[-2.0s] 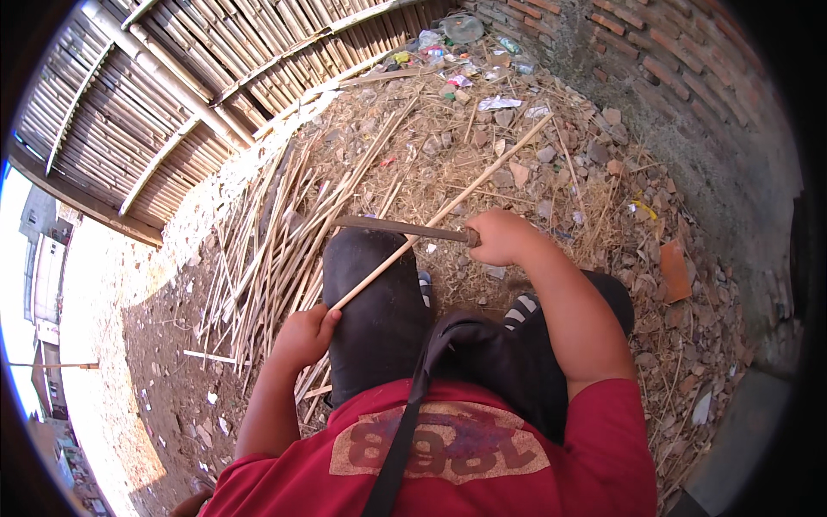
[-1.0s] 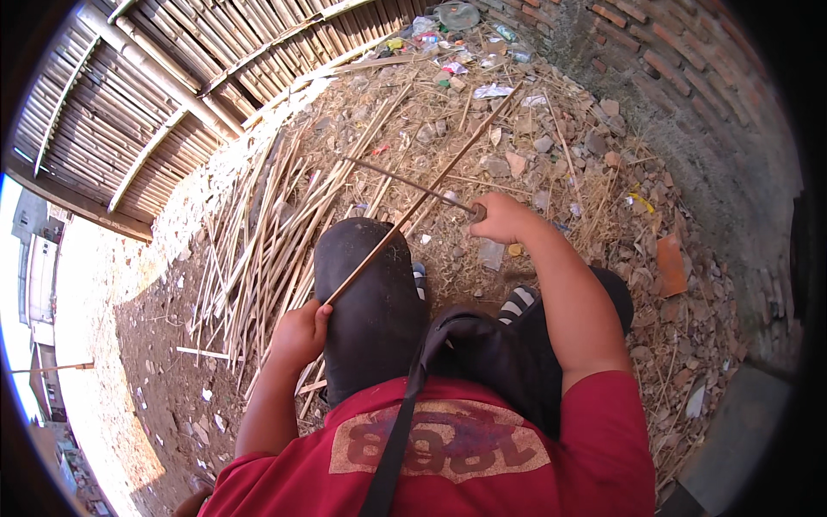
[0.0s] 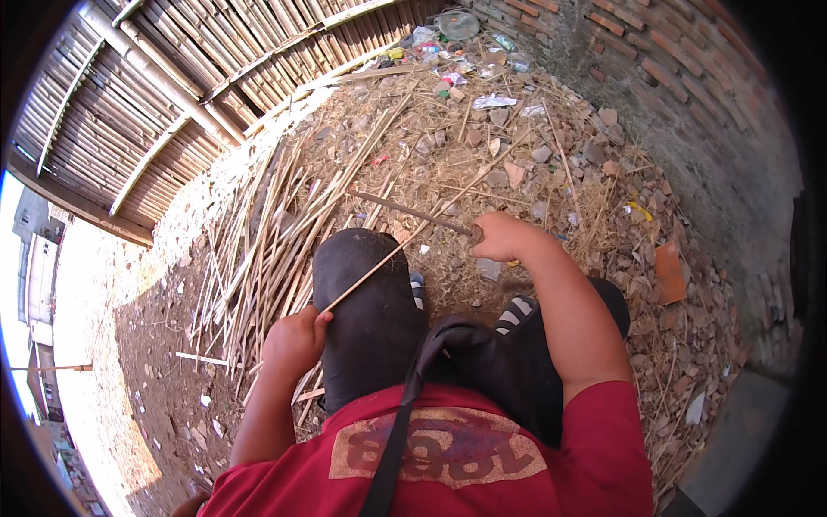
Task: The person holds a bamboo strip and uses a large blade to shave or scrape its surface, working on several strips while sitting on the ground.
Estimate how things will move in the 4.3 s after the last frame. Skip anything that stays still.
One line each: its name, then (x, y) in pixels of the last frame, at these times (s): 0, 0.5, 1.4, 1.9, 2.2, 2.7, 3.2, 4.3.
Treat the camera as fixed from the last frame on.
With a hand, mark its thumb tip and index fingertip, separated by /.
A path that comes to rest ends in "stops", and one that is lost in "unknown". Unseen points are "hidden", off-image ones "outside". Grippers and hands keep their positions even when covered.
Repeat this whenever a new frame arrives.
machete with wooden handle: (424, 216) (423, 222) (442, 194) (410, 228) (416, 223) (404, 223) (405, 238) (446, 193)
right hand: (479, 251)/(479, 236) (475, 254)/(479, 240) (478, 249)/(481, 241) (466, 262)/(466, 251) (469, 255)/(470, 245) (462, 252)/(464, 242) (467, 261)/(465, 248) (481, 243)/(484, 235)

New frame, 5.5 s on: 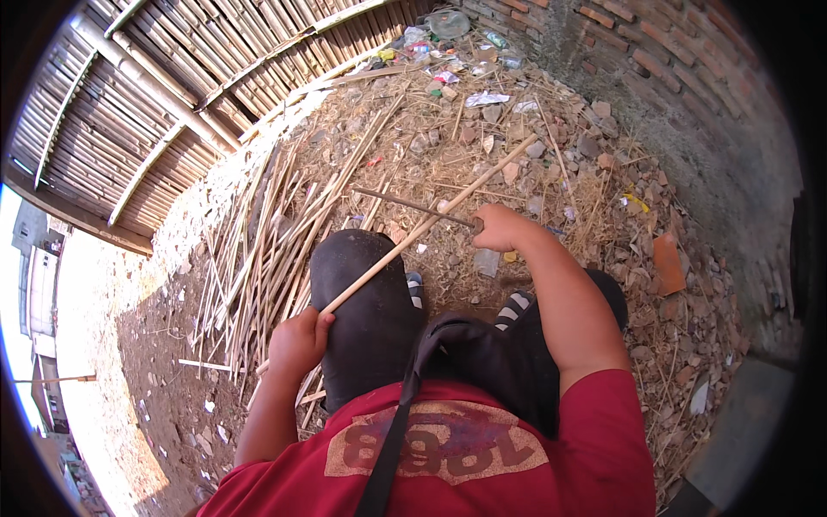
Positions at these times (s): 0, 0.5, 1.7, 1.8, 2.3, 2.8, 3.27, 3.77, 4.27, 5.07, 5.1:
long thin bamboo strip: (406, 243) (407, 244) (404, 233) (401, 229) (405, 221) (399, 220) (402, 222) (400, 224) (398, 218) (398, 227) (399, 226)
machete with wooden handle: (428, 211) (449, 186) (439, 189) (410, 209) (397, 236) (418, 196) (445, 181) (465, 162) (429, 182) (422, 204) (416, 207)
right hand: (475, 242)/(477, 236) (484, 229)/(490, 223) (473, 238)/(479, 231) (465, 248)/(470, 237) (456, 257)/(458, 245) (467, 245)/(471, 235) (475, 238)/(483, 233) (486, 220)/(496, 216) (471, 232)/(476, 217) (470, 243)/(469, 231) (467, 245)/(467, 233)

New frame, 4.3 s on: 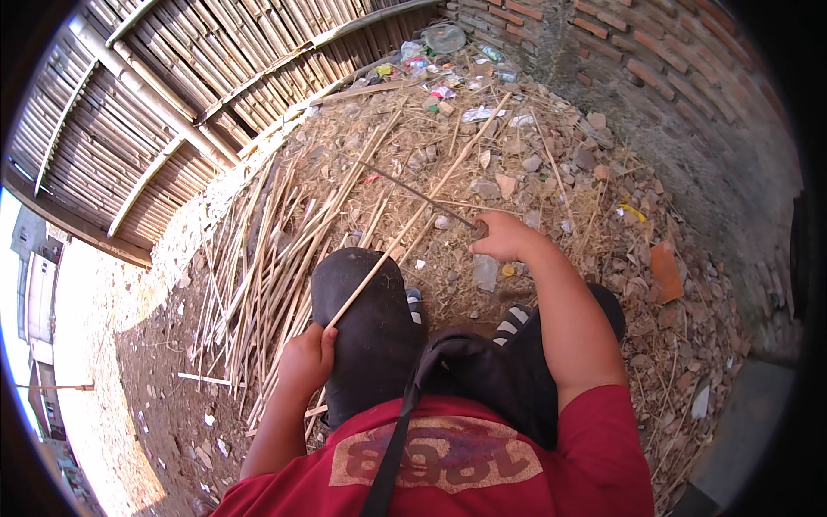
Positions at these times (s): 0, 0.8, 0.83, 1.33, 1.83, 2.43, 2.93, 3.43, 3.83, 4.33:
machete with wooden handle: (430, 202) (423, 223) (417, 227) (399, 252) (434, 212) (411, 223) (406, 229) (401, 226) (413, 214) (403, 222)
left hand: (331, 331)/(320, 344) (329, 329)/(319, 343) (329, 329)/(319, 342) (330, 330)/(318, 344) (332, 329)/(319, 342) (313, 343)/(303, 353) (314, 343)/(305, 357) stops
right hand: (471, 251)/(476, 237) (470, 262)/(470, 250) (467, 265)/(467, 252) (462, 270)/(462, 255) (480, 251)/(481, 243) (458, 260)/(472, 242) (455, 261)/(463, 247) (452, 264)/(453, 255) (463, 254)/(459, 244) (454, 261)/(454, 249)

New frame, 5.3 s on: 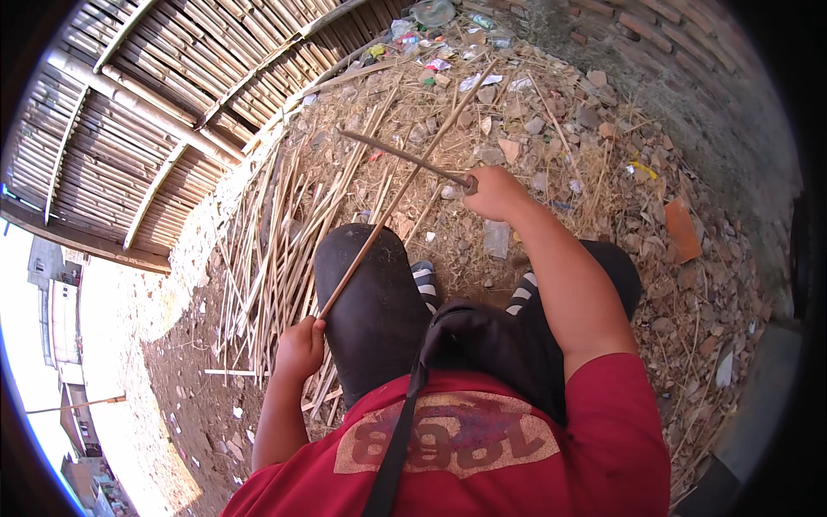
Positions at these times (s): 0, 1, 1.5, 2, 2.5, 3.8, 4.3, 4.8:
long thin bamboo strip: (392, 206) (406, 238) (408, 239) (399, 232) (396, 236) (391, 232) (399, 232) (388, 232)
machete with wooden handle: (420, 162) (508, 100) (481, 95) (416, 188) (402, 215) (401, 218) (432, 171) (427, 168)
left hand: (317, 325)/(312, 339) (315, 355)/(309, 367) (333, 341)/(324, 357) (335, 337)/(328, 354) (334, 336)/(327, 352) (334, 335)/(324, 348) stops
right hand: (467, 206)/(468, 199) (483, 149)/(483, 153) (473, 161)/(475, 160) (461, 208)/(457, 166) (463, 220)/(462, 205) (457, 231)/(464, 212) (475, 209)/(470, 194) (474, 210)/(474, 194)

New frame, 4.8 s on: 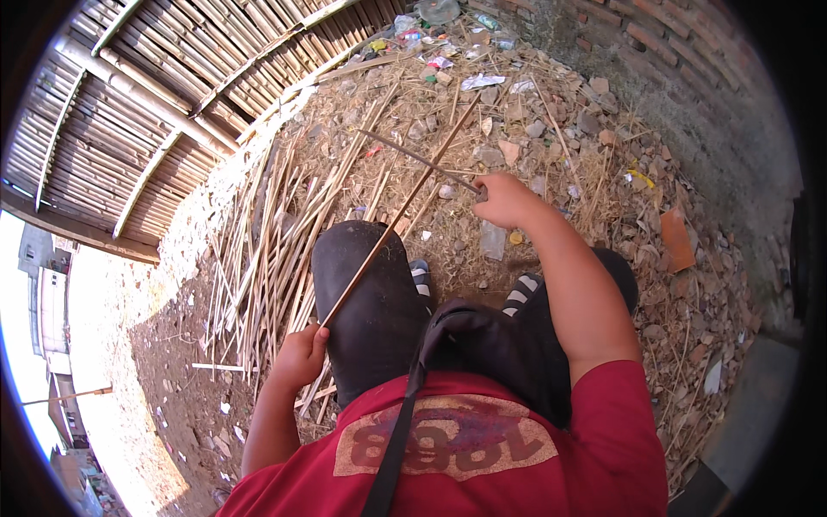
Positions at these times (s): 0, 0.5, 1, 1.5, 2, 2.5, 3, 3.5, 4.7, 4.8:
long thin bamboo strip: (389, 229) (391, 236) (397, 235) (400, 237) (396, 246) (397, 238) (398, 228) (398, 233) (391, 226) (386, 218)
machete with wooden handle: (432, 165) (411, 205) (411, 212) (450, 168) (462, 156) (449, 160) (469, 128) (419, 194) (458, 164) (451, 152)
right hand: (478, 210)/(478, 195) (473, 223)/(469, 205) (480, 222)/(474, 201) (496, 212)/(492, 199) (502, 196)/(498, 180) (491, 203)/(490, 188) (495, 184)/(508, 167) (468, 221)/(477, 204) (496, 199)/(496, 183) (494, 197)/(494, 179)

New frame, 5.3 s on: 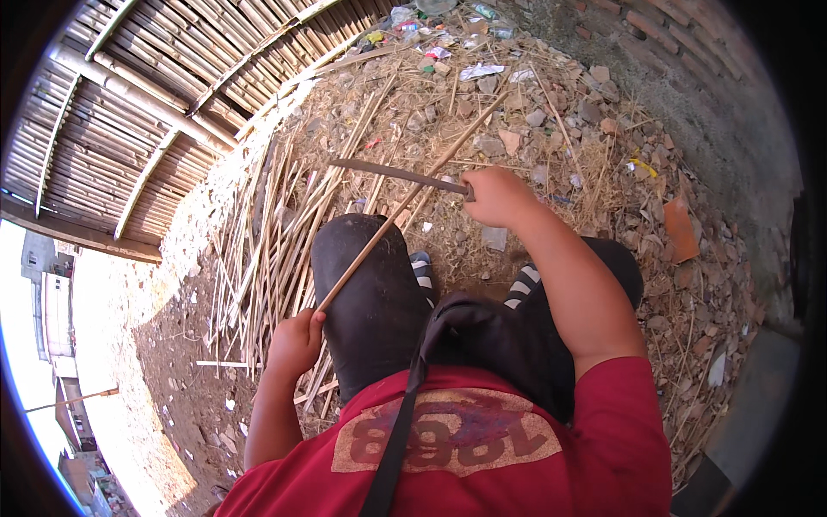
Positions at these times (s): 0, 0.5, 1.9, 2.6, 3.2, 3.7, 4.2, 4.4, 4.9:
machete with wooden handle: (415, 177) (438, 162) (498, 114) (437, 171) (401, 198) (407, 215) (440, 152) (471, 116) (467, 132)
left hand: (319, 312)/(311, 327) (318, 309)/(309, 323) (300, 320)/(293, 333) (312, 322)/(309, 339) (314, 318)/(311, 341) (318, 318)/(315, 337) (317, 315)/(312, 333) (311, 317)/(308, 338) (316, 315)/(315, 342)
right hand: (472, 205)/(473, 188) (480, 199)/(480, 188) (519, 165)/(527, 158) (482, 197)/(493, 184) (465, 203)/(470, 191) (462, 203)/(467, 190) (485, 187)/(489, 171) (504, 168)/(511, 158) (492, 177)/(498, 168)

